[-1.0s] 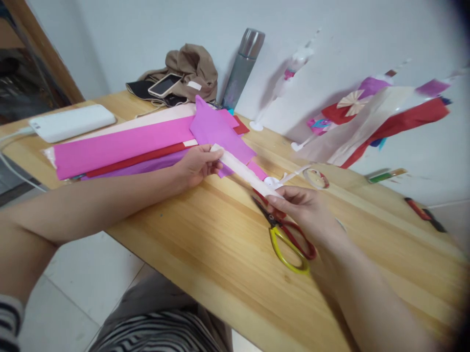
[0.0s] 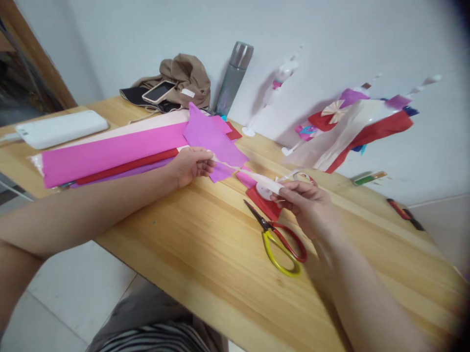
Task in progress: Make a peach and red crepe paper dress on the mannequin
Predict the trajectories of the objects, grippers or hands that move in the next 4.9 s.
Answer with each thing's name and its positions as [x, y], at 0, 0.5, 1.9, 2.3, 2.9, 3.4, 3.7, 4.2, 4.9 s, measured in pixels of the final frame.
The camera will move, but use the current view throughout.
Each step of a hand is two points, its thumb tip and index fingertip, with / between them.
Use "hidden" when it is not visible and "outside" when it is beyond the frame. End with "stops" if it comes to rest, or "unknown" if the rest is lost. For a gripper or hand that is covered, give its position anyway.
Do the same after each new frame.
peach crepe paper strip: [245, 173] [253, 174] [254, 179] [252, 178] [251, 179] [253, 175] [253, 177] [255, 182] [251, 177]
left hand: [212, 155]/[212, 159] [216, 164]/[217, 162] [216, 169]/[216, 164] [214, 166]/[216, 163] [216, 169]/[216, 162] [218, 168]/[214, 169] [219, 170]/[216, 170] [219, 174]/[216, 171] [220, 166]/[216, 167]
right hand: [277, 188]/[281, 191] [287, 186]/[295, 188] unknown

